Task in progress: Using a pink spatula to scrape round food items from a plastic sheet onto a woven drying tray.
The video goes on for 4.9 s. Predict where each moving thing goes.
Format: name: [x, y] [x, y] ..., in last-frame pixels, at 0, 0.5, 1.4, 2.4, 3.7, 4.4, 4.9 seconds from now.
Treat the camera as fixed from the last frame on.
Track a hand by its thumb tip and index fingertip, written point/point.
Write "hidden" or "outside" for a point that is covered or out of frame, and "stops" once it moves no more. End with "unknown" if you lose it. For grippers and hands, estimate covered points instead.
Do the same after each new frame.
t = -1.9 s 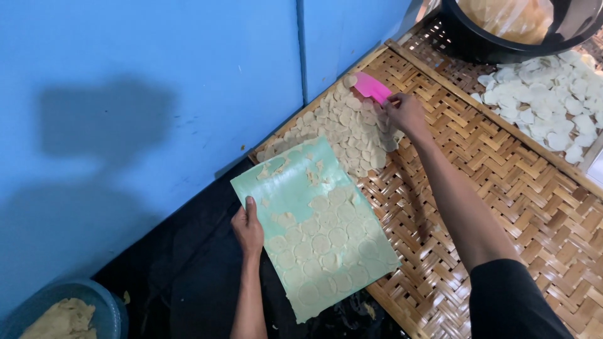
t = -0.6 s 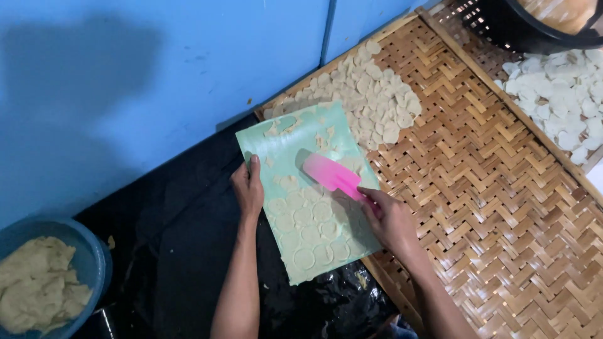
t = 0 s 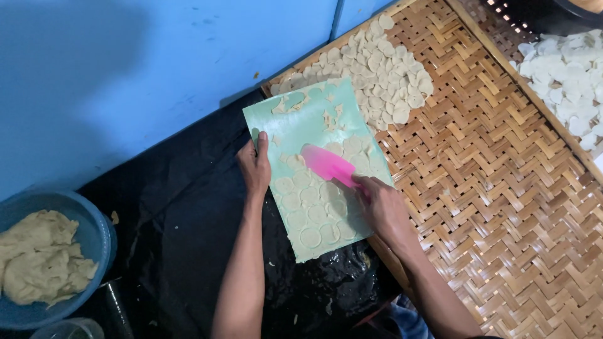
pink spatula: [335, 169] [331, 167] [415, 36] [416, 39] [382, 148] [383, 148] [375, 149]
round dough piece: [310, 158] [298, 154] [390, 19] [389, 24] hidden hidden hidden
left hand: [263, 134]/[271, 142] [263, 134]/[270, 143] [266, 131]/[272, 142] [269, 134]/[275, 139] [269, 138]/[269, 129] stops
right hand: [357, 191]/[355, 176] [354, 191]/[349, 185] [423, 54]/[426, 55] [427, 62]/[427, 55] [399, 171]/[401, 158] [401, 173]/[401, 162] [395, 173]/[394, 164]

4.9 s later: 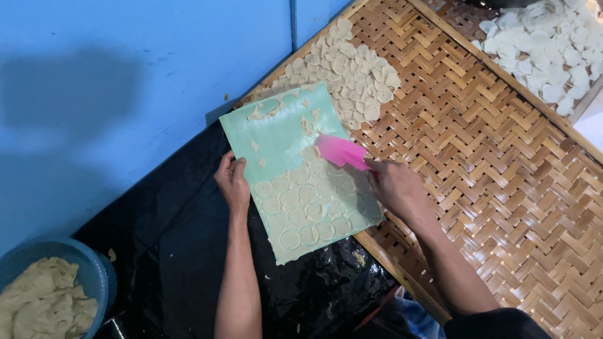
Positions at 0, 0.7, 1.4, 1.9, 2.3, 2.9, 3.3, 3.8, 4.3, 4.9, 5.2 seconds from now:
pink spatula: [347, 153] [347, 152] [280, 144] [314, 112] [331, 106] [316, 107] [332, 91] [294, 109] [297, 109] [328, 72] [340, 50]
round dough piece: [312, 153] [308, 158] hidden hidden [323, 138] [328, 133] [332, 130] [301, 147] [298, 152] [339, 110] hidden
left hand: [242, 159]/[242, 151] [241, 159]/[242, 152] [240, 159]/[241, 151] [240, 161]/[242, 153] [240, 161]/[242, 152] [240, 162]/[241, 154] [241, 163]/[242, 155] [267, 158]/[257, 153] [291, 150]/[294, 158] [245, 160]/[234, 160] [240, 160]/[231, 156]
right hand: [369, 174]/[368, 165] [370, 175]/[369, 162] [312, 164]/[314, 158] [331, 142]/[335, 134] [341, 140]/[349, 135] [335, 139]/[338, 133] [338, 130]/[339, 126] [305, 147]/[306, 142] [304, 151]/[304, 146] [341, 110]/[342, 106] [361, 75]/[361, 70]

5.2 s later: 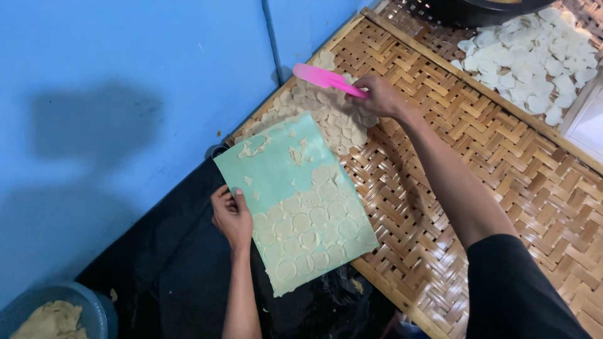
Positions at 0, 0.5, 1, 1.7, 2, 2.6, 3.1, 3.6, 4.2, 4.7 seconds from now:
pink spatula: [329, 80] [320, 53] [334, 54] [316, 205] [302, 215] [300, 217] [295, 221] [297, 214] [293, 221] [359, 110]
round dough piece: hidden hidden hidden [278, 212] [278, 212] [275, 213] [266, 215] [264, 217] [260, 217] [338, 95]
left hand: [238, 190]/[229, 187] [237, 190]/[228, 185] [233, 197]/[218, 183] [240, 198]/[247, 182] [242, 200]/[249, 183] stops
right hand: [350, 101]/[350, 97] [335, 70]/[340, 61] [350, 73]/[356, 60] [344, 225]/[340, 215] [330, 234]/[326, 222] [328, 237]/[323, 224] [325, 235]/[322, 228] [324, 233]/[320, 221] [321, 234]/[317, 237] [376, 130]/[378, 127]

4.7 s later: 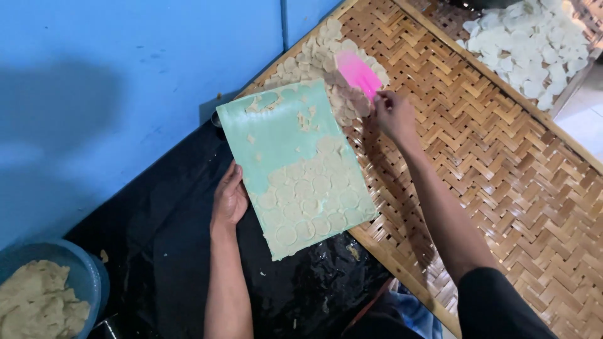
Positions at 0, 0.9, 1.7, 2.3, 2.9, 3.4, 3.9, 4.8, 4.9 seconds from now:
pink spatula: [361, 75] [364, 38] [403, 130] [383, 139] [340, 120] [327, 103] [329, 104] [328, 110] [324, 111]
green plastic sheet: [297, 169] [297, 169] [303, 167] [299, 125] [298, 130] stops
round dough piece: [340, 58] [344, 30] hidden hidden hidden hidden hidden hidden hidden
left hand: [239, 167]/[246, 152] [238, 166]/[246, 153] [275, 196]/[281, 198] [295, 174]/[300, 173] [292, 172]/[297, 173] stops
right hand: [378, 97]/[378, 94] [376, 66]/[381, 44] [416, 169]/[415, 158] [400, 172]/[399, 162] [363, 151]/[360, 139] [351, 133]/[346, 118] [353, 135]/[346, 122] [349, 139]/[346, 132] [348, 140]/[344, 134]

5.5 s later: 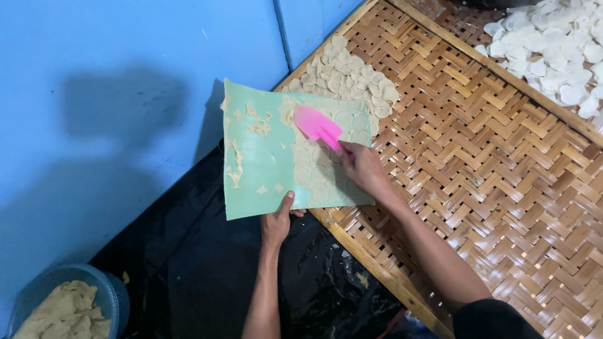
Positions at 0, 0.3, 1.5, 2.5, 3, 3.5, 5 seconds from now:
pink spatula: [321, 128] [323, 126] [330, 134] [327, 136] [316, 134] [311, 150] [312, 176]
round dough piece: hidden hidden [291, 123] [292, 126] [286, 124] [277, 135] [278, 164]
left hand: [291, 192]/[297, 193] [290, 192]/[297, 194] [290, 192]/[296, 195] [291, 193]/[297, 194] [291, 194]/[297, 195] [292, 195]/[293, 194] [272, 191]/[263, 186]
right hand: [344, 156]/[340, 146] [348, 154]/[343, 142] [355, 161]/[352, 151] [348, 160]/[345, 154] [336, 157]/[333, 149] [337, 166]/[329, 171] [340, 192]/[334, 199]

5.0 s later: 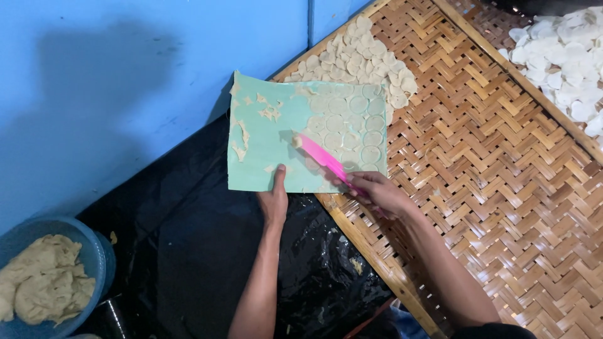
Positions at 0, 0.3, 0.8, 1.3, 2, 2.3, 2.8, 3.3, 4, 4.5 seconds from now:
pink spatula: [325, 159] [323, 164] [395, 58] [403, 29] [411, 19] [367, 100] [360, 110] [357, 109] [354, 119] [392, 76]
round dough piece: [297, 141] [293, 152] [376, 34] [384, 11] [385, 16] stops
round dough piece: hidden hidden hidden [325, 103] [325, 103] [325, 103] [325, 103] [325, 103] [325, 109] [368, 55]
left hand: [282, 169]/[273, 163] [282, 170]/[274, 162] [286, 170]/[279, 161] [287, 171]/[282, 163] [290, 170]/[287, 165] [293, 171]/[299, 177] stops
right hand: [351, 179]/[343, 185] [348, 187]/[339, 190] [403, 87]/[401, 85] [409, 48]/[406, 58] [421, 46]/[422, 40] [388, 126]/[388, 118] [374, 131]/[377, 125] [374, 129]/[374, 121] [378, 140]/[374, 134] [407, 102]/[399, 101]

